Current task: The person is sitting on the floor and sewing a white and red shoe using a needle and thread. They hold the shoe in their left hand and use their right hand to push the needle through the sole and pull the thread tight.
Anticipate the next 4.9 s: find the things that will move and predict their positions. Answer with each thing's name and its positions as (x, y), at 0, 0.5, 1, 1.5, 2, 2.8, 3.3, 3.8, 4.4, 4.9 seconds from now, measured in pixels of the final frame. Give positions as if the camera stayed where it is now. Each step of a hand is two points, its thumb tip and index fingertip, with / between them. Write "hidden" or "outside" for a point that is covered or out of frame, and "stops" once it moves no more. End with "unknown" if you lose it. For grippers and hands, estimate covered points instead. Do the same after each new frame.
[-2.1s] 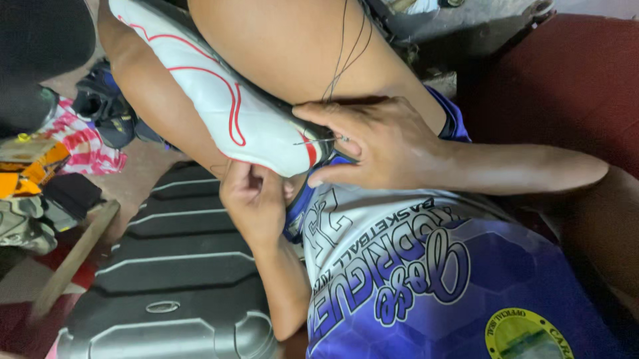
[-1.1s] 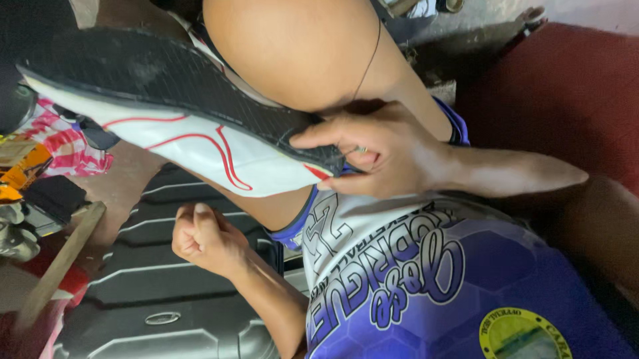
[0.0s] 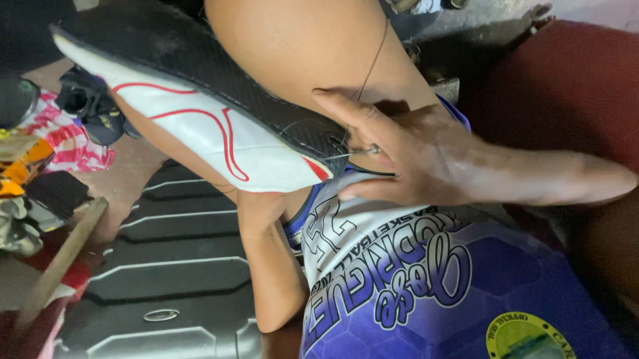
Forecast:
white and red shoe with black sole: (200, 110) (192, 106) (199, 119) (194, 105) (161, 115) (178, 122) (174, 112) (179, 111) (182, 95) (243, 95)
sewing awl with brass-colored handle: (373, 151) (358, 135) (367, 116) (360, 110) (337, 144) (304, 192) (311, 177) (310, 147) (340, 129) (368, 111)
black thread: (375, 60) (375, 54) (379, 48) (381, 45) (341, 82) (341, 82) (341, 82) (341, 82) (341, 82) (144, 235)
left hand: (295, 162)/(289, 148) (276, 165)/(239, 149) (307, 181)/(300, 167) (244, 177)/(248, 142) (261, 195)/(236, 137) (255, 203)/(240, 138) (268, 195)/(227, 134) (289, 162)/(254, 128) (284, 150)/(261, 124) (178, 212)/(162, 205)
right hand: (344, 194)/(319, 87) (348, 161)/(351, 145) (339, 133)/(355, 144) (335, 120)/(350, 133) (422, 85)/(399, 71) (355, 198)/(307, 191) (372, 190)/(319, 172) (346, 176)/(324, 141) (310, 153)/(315, 142) (354, 124)/(351, 122)

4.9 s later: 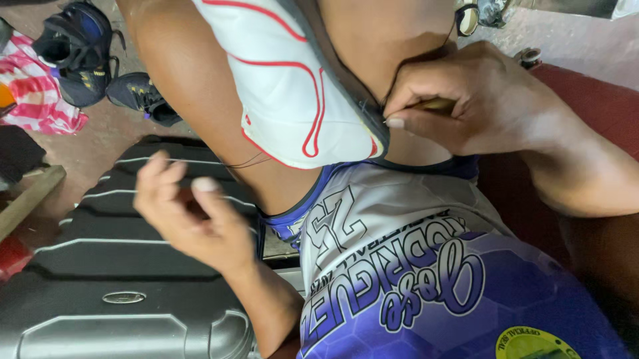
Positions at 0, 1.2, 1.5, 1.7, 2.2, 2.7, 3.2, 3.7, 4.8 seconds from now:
white and red shoe with black sole: (295, 65) (225, 53) (223, 52) (228, 49) (216, 58) (271, 48) (268, 25) (255, 38) (233, 33)
sewing awl with brass-colored handle: (419, 104) hidden hidden hidden (427, 87) (468, 81) (429, 120) (399, 132) hidden
black thread: (240, 165) (435, 37) (430, 39) (439, 36) (423, 59) (417, 63) (475, 48) (514, 32) (443, 61)
left hand: (202, 173)/(184, 163) (310, 150)/(303, 151) (303, 147)/(296, 144) (303, 152)/(300, 145) (302, 152)/(286, 131) (334, 205)/(306, 197) (395, 127)/(404, 108) (316, 146)/(299, 140) (392, 168)/(334, 73)
right hand: (401, 115)/(400, 111) (390, 125)/(394, 113) (401, 128)/(392, 117) (402, 134)/(395, 111) (406, 116)/(458, 68) (431, 114)/(496, 85) (409, 159)/(425, 113) (384, 141)/(390, 126) (412, 116)/(408, 100)

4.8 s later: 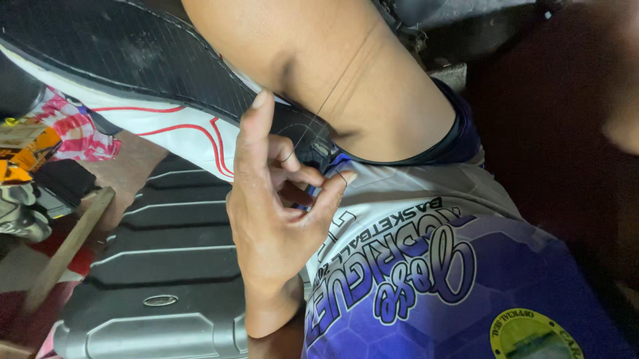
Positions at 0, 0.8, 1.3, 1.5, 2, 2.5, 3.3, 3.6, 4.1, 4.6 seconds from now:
white and red shoe with black sole: (155, 85) (151, 76) (176, 77) (183, 91) (179, 83) (182, 98) (181, 100) (185, 100) (190, 113) (191, 104)
sewing awl with brass-colored handle: hidden (344, 151) (360, 126) (360, 126) (359, 130) (359, 125) (386, 114) (442, 45) (375, 108) (378, 88)
black thread: (339, 80) (374, 60) (373, 49) (372, 51) (382, 54) (373, 52) (389, 40) (386, 85) (386, 27) (384, 20)
left hand: (354, 175)/(258, 101) (338, 162)/(251, 98) (283, 155)/(288, 152) (297, 155)/(280, 131) (202, 196)/(201, 223) (297, 166)/(286, 147) (282, 175)/(258, 149) (285, 174)/(275, 152) (312, 185)/(272, 151) (276, 208)/(282, 155)
right hand: (373, 116)/(364, 101) (360, 154)/(330, 130) (328, 179)/(309, 101) (327, 177)/(309, 108) (324, 178)/(307, 106) (333, 186)/(302, 93) (375, 132)/(389, 120) (425, 62)/(427, 95) (346, 128)/(376, 132) (344, 97)/(369, 113)

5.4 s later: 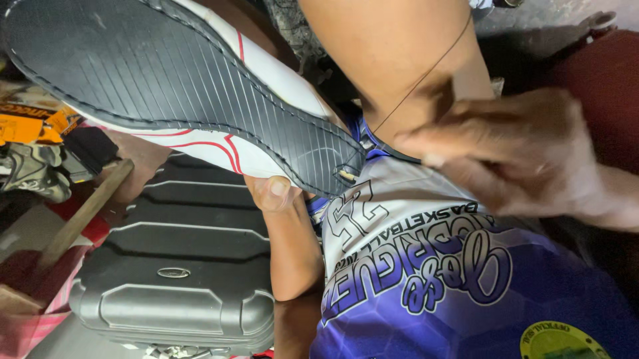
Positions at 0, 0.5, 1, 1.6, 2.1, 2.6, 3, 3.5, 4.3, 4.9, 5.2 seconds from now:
white and red shoe with black sole: (190, 100) (191, 102) (195, 98) (224, 77) (213, 69) (243, 77) (317, 79) (336, 77) (270, 55) (232, 72) (231, 73)
sewing awl with brass-colored handle: (376, 147) (345, 178) (353, 160) (349, 136) (380, 125) (413, 113) (441, 103) (466, 91) (441, 101) hidden hidden
black thread: (424, 77) (424, 77) (424, 77) (424, 77) (424, 77) (430, 57) (244, 180) (253, 184) (377, 92) (455, 36) (447, 37)
left hand: (277, 185)/(256, 112) (279, 187)/(256, 121) (289, 176)/(260, 121) (296, 142)/(253, 97) (281, 124)/(263, 88) (274, 161)/(270, 136) (176, 207)/(198, 205) (212, 181)/(191, 176) (270, 151)/(287, 149) (328, 149)/(320, 138) (329, 149)/(323, 145)
right hand: (428, 148)/(408, 138) (390, 188)/(359, 171) (404, 175)/(366, 154) (378, 156)/(360, 130) (353, 148)/(352, 132) (381, 128)/(385, 124) (419, 112)/(424, 109) (438, 106)/(440, 102) (418, 117)/(424, 111) (417, 136)/(403, 119) (410, 133)/(414, 115)

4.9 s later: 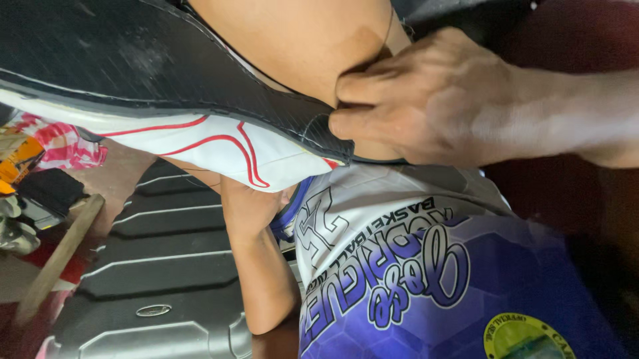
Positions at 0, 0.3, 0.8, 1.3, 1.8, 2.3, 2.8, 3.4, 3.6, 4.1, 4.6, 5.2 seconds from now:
white and red shoe with black sole: (175, 95) (176, 95) (179, 98) (166, 93) (163, 98) (152, 92) (149, 92) (145, 98) (145, 93) (155, 93) (176, 84) (180, 72)
sewing awl with brass-colored handle: hidden hidden hidden (418, 43) (395, 98) (364, 135) (334, 154) (377, 75) (376, 146) (373, 132) (367, 124) (365, 114)
black thread: (386, 35) (383, 36) (378, 33) (355, 71) (355, 82) (386, 57) (397, 53) (345, 86) (348, 84) (350, 56) (364, 49) (364, 40)
left hand: (290, 159)/(281, 149) (293, 157)/(286, 155) (291, 164)/(283, 153) (276, 161)/(275, 155) (343, 153)/(334, 145) (279, 185)/(256, 165) (349, 170)/(276, 108) (346, 170)/(241, 103) (345, 168)/(238, 89) (251, 173)/(256, 172) (291, 156)/(266, 137) (245, 175)/(241, 164)
right hand: (368, 139)/(351, 123) (361, 137)/(360, 118) (362, 141)/(362, 113) (390, 85)/(444, 33) (371, 135)/(409, 98) (359, 149)/(354, 133) (328, 175)/(322, 157) (396, 117)/(371, 105) (384, 152)/(353, 118) (350, 186)/(322, 110) (329, 176)/(314, 107) (325, 174)/(311, 95)

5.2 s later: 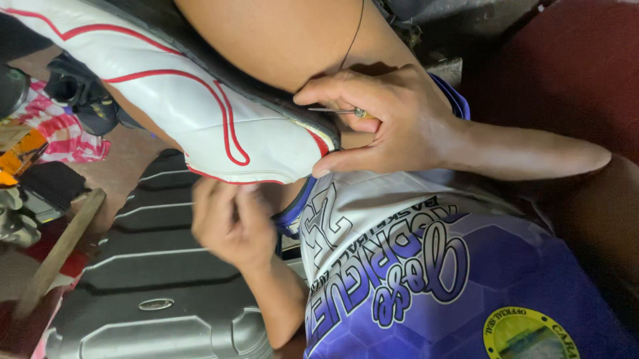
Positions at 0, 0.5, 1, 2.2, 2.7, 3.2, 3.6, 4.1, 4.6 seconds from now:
white and red shoe with black sole: (175, 80) (166, 111) (166, 110) (162, 96) (137, 126) (119, 142) (127, 143) (132, 138) (149, 114)
sewing awl with brass-colored handle: (359, 113) (382, 112) (405, 94) (361, 140) (403, 61) (356, 125) (324, 169) (298, 183) (303, 156)
black thread: (354, 40) (350, 63) (355, 117) (359, 47) (354, 112) stops
left hand: (244, 178)/(239, 167) (284, 170)/(273, 154) (275, 183)/(255, 154) (283, 159)/(244, 129) (235, 221)/(218, 144) (240, 205)/(211, 132) (243, 200)/(213, 135) (248, 196)/(215, 137) (270, 171)/(213, 127)
right hand: (322, 174)/(305, 96) (391, 170)/(350, 84) (373, 116)/(389, 113) (359, 144)/(357, 152) (419, 68)/(401, 49) (369, 204)/(345, 193) (368, 171)/(346, 164) (344, 180)/(306, 175) (343, 162)/(315, 148)

